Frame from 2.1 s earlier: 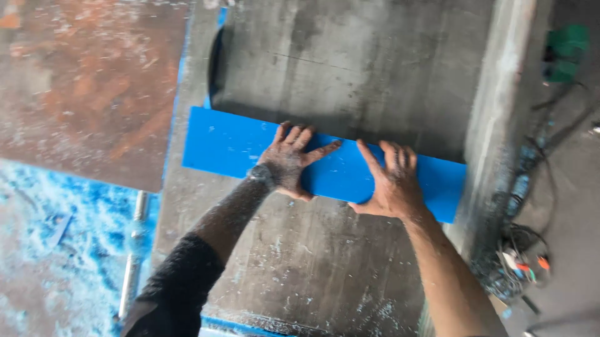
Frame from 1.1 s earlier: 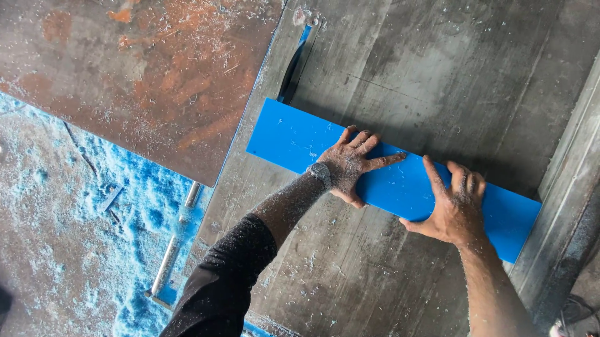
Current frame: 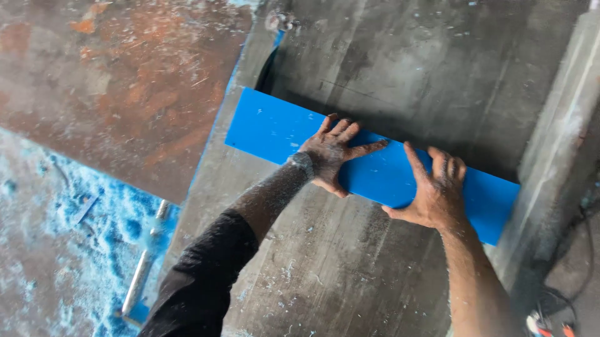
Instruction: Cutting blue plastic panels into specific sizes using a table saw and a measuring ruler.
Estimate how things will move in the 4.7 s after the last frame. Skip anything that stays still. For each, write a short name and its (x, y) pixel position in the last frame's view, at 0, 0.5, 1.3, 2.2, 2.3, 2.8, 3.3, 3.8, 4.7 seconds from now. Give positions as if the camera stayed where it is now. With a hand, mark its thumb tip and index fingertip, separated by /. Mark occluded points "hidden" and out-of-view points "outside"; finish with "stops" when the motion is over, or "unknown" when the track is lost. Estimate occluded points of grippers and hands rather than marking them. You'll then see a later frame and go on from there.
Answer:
narrow blue plastic plank: (369, 166) (351, 149) (363, 137) (389, 119) (390, 109) outside (539, 52) hidden hidden
left hand: (344, 192)/(372, 145) (333, 186)/(370, 131) (343, 174)/(381, 115) (353, 148)/(396, 86) (355, 140)/(398, 78) (408, 43)/(411, 31) outside/(346, 331) outside/(344, 323) outside/(356, 332)
right hand: (388, 208)/(405, 142) (379, 199)/(396, 132) (385, 187)/(406, 117) (400, 160)/(425, 92) (402, 153)/(431, 91) (358, 255)/(374, 237) (386, 238)/(404, 225) outside outside

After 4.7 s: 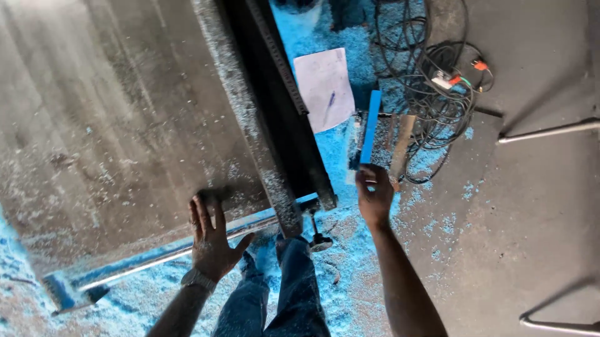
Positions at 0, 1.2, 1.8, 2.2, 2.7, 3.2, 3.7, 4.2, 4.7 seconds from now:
metal table saw fence: (239, 75) (240, 45) (270, 7) (279, 63) (290, 123) (78, 144) (46, 204) (71, 256) (75, 288)
left hand: (254, 233)/(217, 197) (260, 229)/(220, 195) (201, 267)/(189, 241) (49, 230)/(32, 230) (12, 255)/(26, 250) (106, 304)/(108, 277) (98, 293)/(82, 268) outside (86, 316)/(56, 302)
right hand: (355, 178)/(355, 172) (330, 173)/(331, 164) (375, 200)/(374, 182) unknown

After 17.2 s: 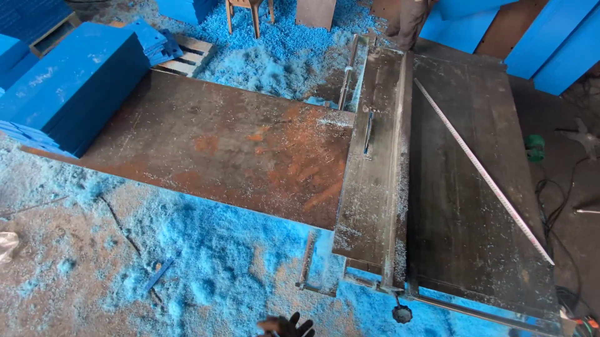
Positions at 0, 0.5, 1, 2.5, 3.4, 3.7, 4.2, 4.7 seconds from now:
large blue plastic panel: hidden hidden hidden (304, 1) (304, 1) (210, 53) (219, 80) (226, 103)

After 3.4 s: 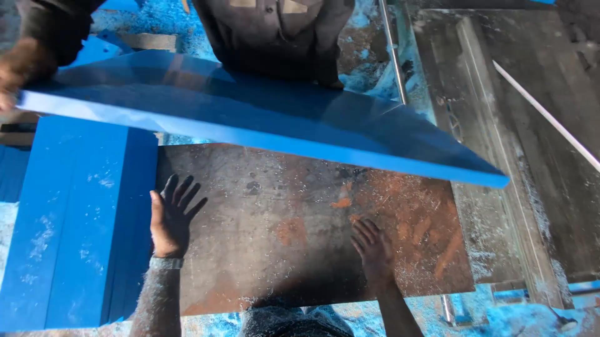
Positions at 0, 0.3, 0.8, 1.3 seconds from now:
large blue plastic panel: (262, 112) (288, 161) (289, 177) (302, 196)
left hand: (151, 197)/(176, 175) (163, 192)/(173, 183) (201, 262)/(206, 261) (220, 289)/(224, 287)
right hand: (384, 232)/(364, 219) (442, 227)/(419, 220) (412, 225)/(411, 220) (419, 231)/(417, 222)

